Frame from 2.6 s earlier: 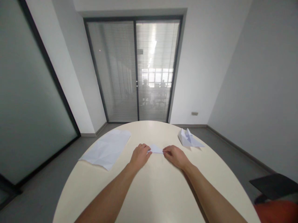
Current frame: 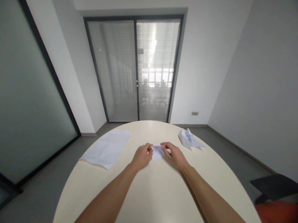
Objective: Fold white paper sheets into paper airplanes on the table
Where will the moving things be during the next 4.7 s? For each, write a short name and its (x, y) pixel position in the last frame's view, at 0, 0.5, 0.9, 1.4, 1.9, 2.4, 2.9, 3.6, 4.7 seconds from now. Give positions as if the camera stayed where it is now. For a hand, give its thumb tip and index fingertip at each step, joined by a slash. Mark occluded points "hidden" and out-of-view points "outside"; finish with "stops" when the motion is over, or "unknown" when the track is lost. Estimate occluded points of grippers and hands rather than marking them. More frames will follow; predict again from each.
left hand: (152, 150)/(153, 146) (152, 152)/(154, 149) (150, 151)/(153, 150) (154, 154)/(154, 151) (155, 157)/(156, 152) (155, 156)/(158, 153) (155, 156)/(157, 152) (156, 156)/(159, 156) (151, 154)/(155, 152)
right hand: (163, 149)/(161, 145) (162, 151)/(158, 150) (160, 156)/(156, 154) (159, 158)/(156, 150) (158, 158)/(157, 147) (158, 160)/(155, 152) (157, 162)/(155, 150) (163, 153)/(158, 150) (159, 155)/(155, 150)

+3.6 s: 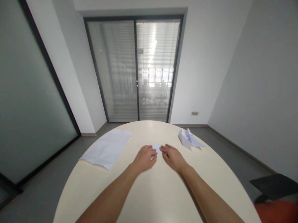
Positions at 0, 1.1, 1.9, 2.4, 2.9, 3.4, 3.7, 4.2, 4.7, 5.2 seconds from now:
left hand: (156, 156)/(159, 156) (151, 154)/(155, 152) (153, 150)/(154, 150) (153, 146)/(152, 145) (153, 149)/(153, 149) (154, 148)/(157, 150) (155, 149)/(157, 148) (156, 150)/(158, 148) (152, 147)/(154, 146) (147, 144)/(148, 143)
right hand: (163, 153)/(158, 150) (159, 155)/(155, 150) (163, 148)/(160, 150) (163, 148)/(160, 149) (161, 150)/(162, 151) (162, 148)/(157, 145) (161, 150)/(157, 145) (161, 149)/(159, 148) (166, 145)/(164, 143) (171, 146)/(166, 142)

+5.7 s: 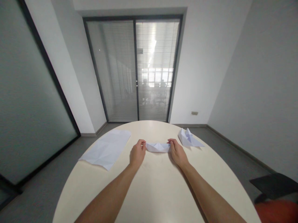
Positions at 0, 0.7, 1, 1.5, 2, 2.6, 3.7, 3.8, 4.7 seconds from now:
folded white paper boat: (158, 147) (159, 147) (159, 147) (158, 146) (156, 145) (155, 147) (165, 140) (169, 139) (176, 137)
left hand: (145, 143)/(146, 143) (147, 144)/(150, 144) (147, 143)/(149, 143) (147, 143)/(148, 143) (148, 143)/(148, 139) (149, 145)/(145, 137) (150, 150)/(152, 148) (151, 151)/(153, 150) (151, 152)/(154, 152)
right hand: (171, 142)/(168, 141) (160, 154)/(161, 139) (161, 152)/(162, 139) (163, 148)/(163, 147) (164, 147)/(162, 146) (162, 149)/(160, 144) (169, 145)/(170, 144) (171, 144)/(172, 143) (179, 142)/(181, 144)

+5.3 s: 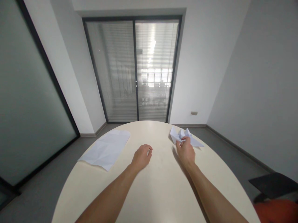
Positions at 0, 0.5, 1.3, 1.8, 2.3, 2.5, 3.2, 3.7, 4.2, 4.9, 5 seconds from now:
creased white paper sheet: (107, 149) (107, 149) (147, 153) (154, 159) stops
left hand: (150, 151)/(152, 150) (139, 148)/(133, 141) (159, 160)/(164, 163) (154, 157)/(150, 148) (152, 156)/(149, 147) (149, 154)/(144, 146) (146, 153)/(139, 145) (146, 155)/(145, 146) (152, 158)/(151, 149) stops
right hand: (178, 141)/(181, 139) (166, 149)/(165, 150) (163, 150)/(161, 143) (163, 151)/(163, 152) (156, 157)/(157, 148) (156, 158)/(160, 147) (157, 157)/(161, 147) (158, 156)/(161, 147) (155, 157)/(155, 149) (157, 156)/(159, 147) (157, 156)/(159, 146)

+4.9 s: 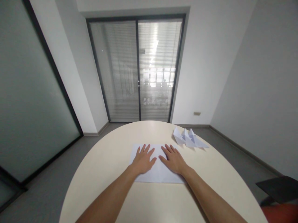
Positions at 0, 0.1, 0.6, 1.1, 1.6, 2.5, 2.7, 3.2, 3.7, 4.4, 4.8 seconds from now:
creased white paper sheet: (157, 162) (157, 162) (153, 159) (154, 158) (154, 158) (154, 158) (154, 158) (154, 158) (153, 159) (152, 160) (154, 157)
left hand: (156, 158)/(154, 149) (156, 158)/(155, 150) (152, 155)/(149, 146) (153, 156)/(152, 148) (153, 155)/(151, 147) (153, 155)/(152, 148) (153, 156)/(152, 148) (155, 157)/(153, 148) (153, 154)/(151, 148) (154, 157)/(149, 150) (152, 154)/(146, 147)
right hand: (160, 157)/(162, 147) (160, 157)/(162, 147) (156, 163)/(154, 152) (161, 155)/(161, 147) (156, 161)/(155, 150) (157, 160)/(157, 149) (157, 160)/(157, 149) (157, 159)/(157, 149) (155, 163)/(155, 151) (159, 159)/(163, 147) (159, 158)/(160, 149)

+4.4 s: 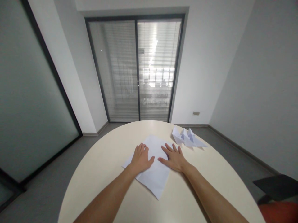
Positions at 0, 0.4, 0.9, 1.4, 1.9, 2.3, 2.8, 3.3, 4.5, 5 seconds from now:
creased white paper sheet: (152, 159) (153, 157) (154, 156) (156, 156) (156, 154) (156, 154) (156, 154) (154, 149) (155, 149) (160, 162)
left hand: (153, 157)/(149, 150) (151, 153)/(145, 146) (152, 157)/(149, 148) (150, 156)/(150, 150) (148, 153)/(149, 153) (145, 149)/(147, 148) (141, 144)/(142, 143) (138, 140)/(138, 139) (146, 149)/(150, 145) (158, 168)/(160, 162)
right hand: (159, 159)/(162, 147) (159, 157)/(159, 149) (161, 157)/(161, 149) (162, 155)/(161, 151) (164, 151)/(164, 154) (168, 149)/(167, 146) (170, 144)/(169, 144) (168, 144)/(171, 136) (163, 154)/(160, 151) (161, 150)/(160, 152)

